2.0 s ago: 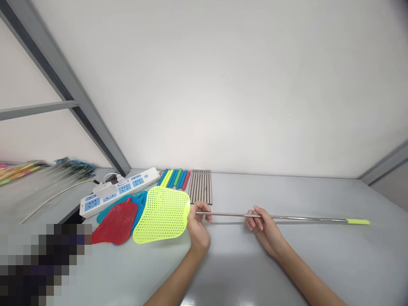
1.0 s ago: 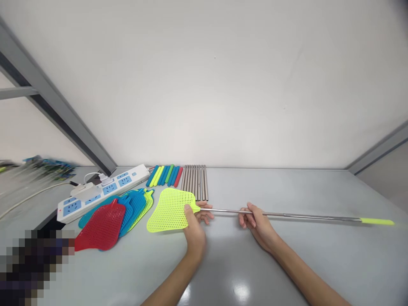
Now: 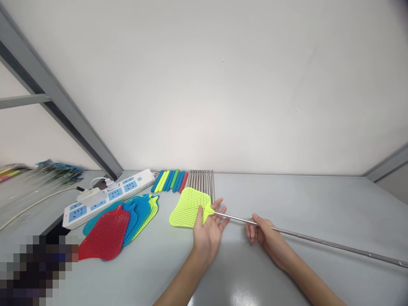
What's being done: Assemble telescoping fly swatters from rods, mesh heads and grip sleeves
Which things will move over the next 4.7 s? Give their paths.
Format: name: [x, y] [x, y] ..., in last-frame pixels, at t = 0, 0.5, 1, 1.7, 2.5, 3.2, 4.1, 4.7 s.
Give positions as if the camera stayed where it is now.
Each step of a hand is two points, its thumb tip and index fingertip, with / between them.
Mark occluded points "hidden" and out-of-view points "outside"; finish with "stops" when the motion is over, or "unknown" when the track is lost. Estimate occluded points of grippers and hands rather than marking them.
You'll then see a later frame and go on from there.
left hand: [203, 205]/[218, 199] [202, 204]/[212, 194] [204, 202]/[208, 192] [211, 208]/[220, 201] [212, 206]/[215, 199] [212, 206]/[221, 202] [217, 211]/[229, 209] [217, 208]/[226, 203]
right hand: [254, 214]/[254, 238] [255, 213]/[250, 237] [254, 214]/[249, 237] [256, 213]/[254, 237] [254, 214]/[251, 235] [252, 215]/[250, 236] [250, 216]/[246, 238] [250, 215]/[246, 232]

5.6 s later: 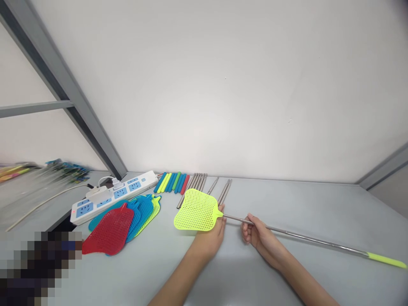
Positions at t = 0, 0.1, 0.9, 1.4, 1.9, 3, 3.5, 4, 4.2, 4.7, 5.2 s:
yellow-green telescoping fly swatter: [249, 222] [248, 222] [248, 222] [248, 222] [246, 224] [221, 201] [231, 211] [237, 215] [237, 216] [239, 220] [236, 222]
left hand: [230, 222]/[230, 208] [226, 220]/[226, 207] [214, 214]/[217, 207] [234, 223]/[223, 199] [212, 209]/[220, 208] [197, 203]/[208, 201] [200, 203]/[209, 201] [207, 207]/[218, 203] [210, 208]/[220, 204] [217, 210]/[224, 203] [209, 209]/[221, 206]
right hand: [250, 214]/[247, 230] [250, 214]/[247, 230] [250, 215]/[247, 228] [250, 215]/[246, 230] [246, 215]/[242, 231] [222, 195]/[216, 192] [229, 205]/[220, 203] [234, 208]/[225, 206] [234, 209]/[227, 209] [233, 210]/[226, 213] [231, 211]/[221, 216]

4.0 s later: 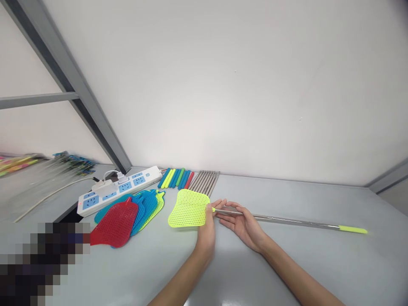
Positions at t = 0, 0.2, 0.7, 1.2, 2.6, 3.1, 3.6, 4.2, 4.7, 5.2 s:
yellow-green telescoping fly swatter: [241, 213] [241, 214] [244, 219] [240, 220] [242, 220] [244, 220] [246, 212] [220, 201] [215, 199] [219, 195]
bunch of short metal rods: [205, 182] [205, 182] [205, 182] [205, 182] [205, 182] [205, 182] [205, 182] [201, 187] stops
left hand: [211, 204]/[222, 200] [214, 205]/[224, 202] [221, 208]/[228, 201] [213, 206]/[225, 204] [207, 202]/[218, 201] [211, 203]/[224, 205] [217, 206]/[230, 208] [196, 200]/[197, 196] [186, 193]/[183, 189] unknown
right hand: [238, 206]/[229, 204] [238, 207]/[231, 207] [237, 209]/[230, 211] [236, 209]/[225, 214] [239, 210]/[244, 232] [241, 209]/[245, 231] [246, 200]/[245, 189] [223, 193]/[219, 184] [215, 192]/[211, 183] [219, 187]/[214, 183]

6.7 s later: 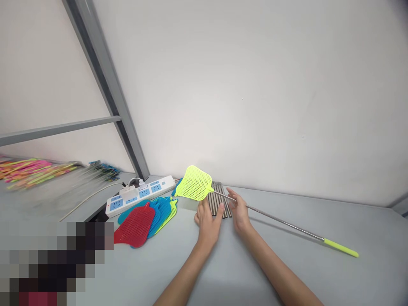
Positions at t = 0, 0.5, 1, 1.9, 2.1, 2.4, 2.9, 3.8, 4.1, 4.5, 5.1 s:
yellow-green telescoping fly swatter: [236, 201] [243, 223] [238, 231] [245, 233] [240, 228] [236, 229] [244, 227] [252, 239] [249, 240] [247, 234] [237, 227]
left hand: [220, 205]/[208, 194] [226, 210]/[233, 224] [210, 207]/[228, 219] [216, 208]/[236, 212] [206, 205]/[225, 207] [194, 212]/[207, 201] [203, 208]/[213, 206] [213, 220]/[225, 218] [215, 223]/[229, 221] [215, 215]/[226, 221] [193, 203]/[203, 210]
right hand: [234, 196]/[228, 188] [239, 214]/[236, 222] [236, 220]/[241, 242] [248, 220]/[252, 241] [262, 219]/[264, 240] [260, 219]/[263, 239] [262, 219]/[263, 239] [258, 225]/[259, 248] [257, 226]/[258, 249] [253, 222]/[254, 244] [253, 223]/[259, 245]

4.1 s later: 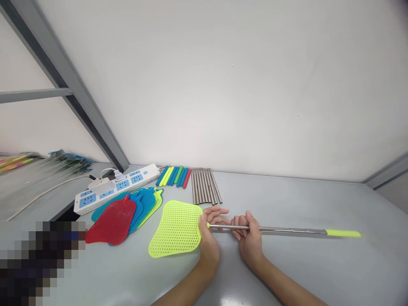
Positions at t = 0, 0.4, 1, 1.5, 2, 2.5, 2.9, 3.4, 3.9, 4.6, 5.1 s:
yellow-green telescoping fly swatter: [239, 227] [237, 221] [227, 215] [227, 220] [231, 223] [236, 218] [241, 219] [245, 217] [248, 222] [244, 221] [239, 218]
left hand: [203, 213]/[218, 209] [203, 204]/[215, 210] [178, 194]/[189, 201] [180, 199]/[193, 202] [190, 205]/[204, 211] [201, 205]/[212, 214] [208, 206]/[213, 214] [216, 203]/[222, 218] [222, 206]/[228, 232] [219, 203]/[230, 226] [207, 198]/[211, 210]
right hand: [247, 211]/[247, 235] [243, 208]/[244, 229] [243, 209]/[249, 230] [237, 213]/[238, 238] [236, 213]/[237, 239] [241, 209]/[242, 232] [244, 209]/[246, 230] [252, 206]/[254, 226] [252, 210]/[253, 232] [241, 209]/[239, 230] [237, 209]/[242, 228]

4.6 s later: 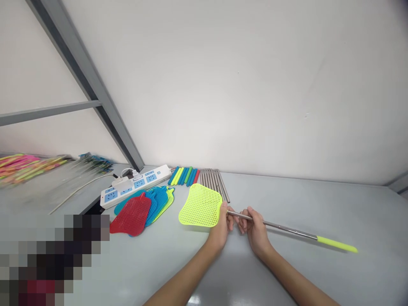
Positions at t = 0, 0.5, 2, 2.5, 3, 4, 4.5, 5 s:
yellow-green telescoping fly swatter: [251, 218] [246, 216] [232, 210] [234, 211] [234, 212] [239, 218] [240, 220] [239, 213]
left hand: [227, 200]/[237, 222] [215, 195]/[219, 207] [197, 192]/[203, 202] [196, 192]/[204, 202] [195, 194]/[204, 204] [207, 204]/[217, 217] [212, 209]/[222, 224] [209, 201]/[217, 211]
right hand: [248, 207]/[246, 228] [245, 207]/[249, 226] [248, 206]/[247, 227] [248, 207]/[246, 229] [248, 207]/[247, 231] [251, 207]/[245, 235] [250, 208]/[242, 236] [258, 204]/[247, 224]

